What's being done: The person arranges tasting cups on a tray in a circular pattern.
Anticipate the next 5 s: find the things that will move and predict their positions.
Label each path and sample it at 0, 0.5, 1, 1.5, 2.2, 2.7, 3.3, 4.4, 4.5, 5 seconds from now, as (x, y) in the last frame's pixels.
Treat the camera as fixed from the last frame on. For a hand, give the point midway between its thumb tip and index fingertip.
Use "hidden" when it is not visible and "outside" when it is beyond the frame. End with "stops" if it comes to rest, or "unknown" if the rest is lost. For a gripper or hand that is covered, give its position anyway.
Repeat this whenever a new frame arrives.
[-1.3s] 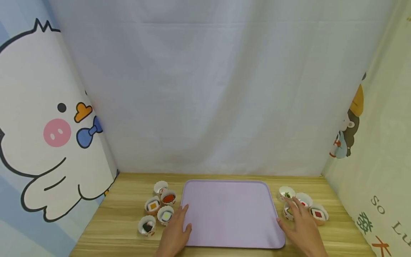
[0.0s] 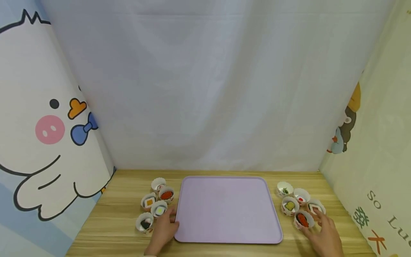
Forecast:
tasting cup with red-orange food: (303, 221) (303, 220) (304, 221) (304, 221) (295, 211) (280, 201) (257, 191) (232, 179) (231, 179) (226, 180)
right hand: (298, 212) (296, 214) (294, 212) (294, 213) (286, 204) (271, 194) (251, 185) (227, 175) (225, 174) (221, 176)

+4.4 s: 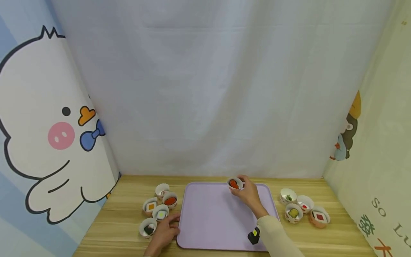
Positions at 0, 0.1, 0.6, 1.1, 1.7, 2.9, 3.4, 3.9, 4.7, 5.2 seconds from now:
tasting cup with red-orange food: (235, 185) (234, 184) (229, 185) stops
right hand: (230, 180) (228, 180) (224, 181) (223, 182) (231, 183) (267, 190) (289, 194) (307, 198) (313, 205) (309, 207)

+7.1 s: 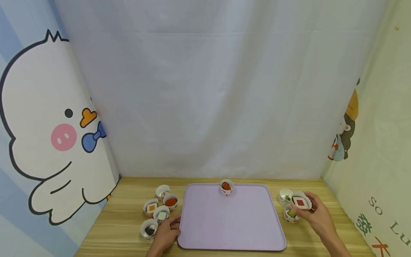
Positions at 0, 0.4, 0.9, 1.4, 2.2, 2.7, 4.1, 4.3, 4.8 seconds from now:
pink cup with red-and-white square: (301, 203) (286, 199) (269, 194) (258, 193) (245, 191) (241, 192) stops
right hand: (290, 195) (276, 190) (260, 187) (250, 187) (239, 186) (234, 187) (241, 186) (247, 186) (258, 186)

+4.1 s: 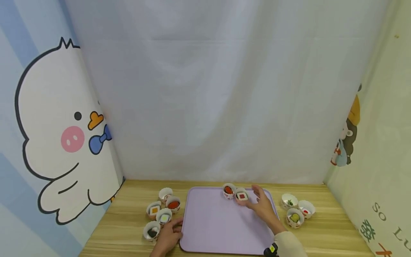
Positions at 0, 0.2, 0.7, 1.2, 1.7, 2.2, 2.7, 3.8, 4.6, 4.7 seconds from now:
white cup with small red piece: (306, 209) (306, 209) (306, 209) (306, 209) (306, 209) (306, 209) (306, 209) (306, 208) (316, 208) (317, 208)
right hand: (243, 189) (249, 190) (260, 190) (274, 192) (290, 193) (301, 195) (306, 200) (299, 204) (308, 203) (308, 203)

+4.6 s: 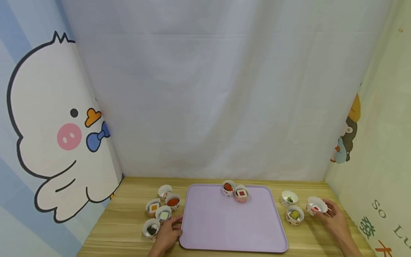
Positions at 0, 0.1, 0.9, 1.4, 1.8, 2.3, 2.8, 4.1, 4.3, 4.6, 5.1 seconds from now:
white cup with small red piece: (317, 206) (317, 206) (298, 197) (278, 196) (267, 196) (258, 200) (254, 203) stops
right hand: (307, 201) (308, 200) (292, 192) (273, 192) (262, 192) (254, 195) (248, 198) (250, 197) (252, 196) (255, 194) (263, 192)

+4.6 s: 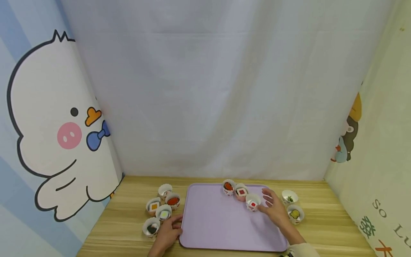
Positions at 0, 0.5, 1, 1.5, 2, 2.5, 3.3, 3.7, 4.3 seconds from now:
right hand: (255, 194) (263, 191) (275, 192) (288, 193) (289, 201) (290, 204) (289, 207) (288, 208) (282, 206)

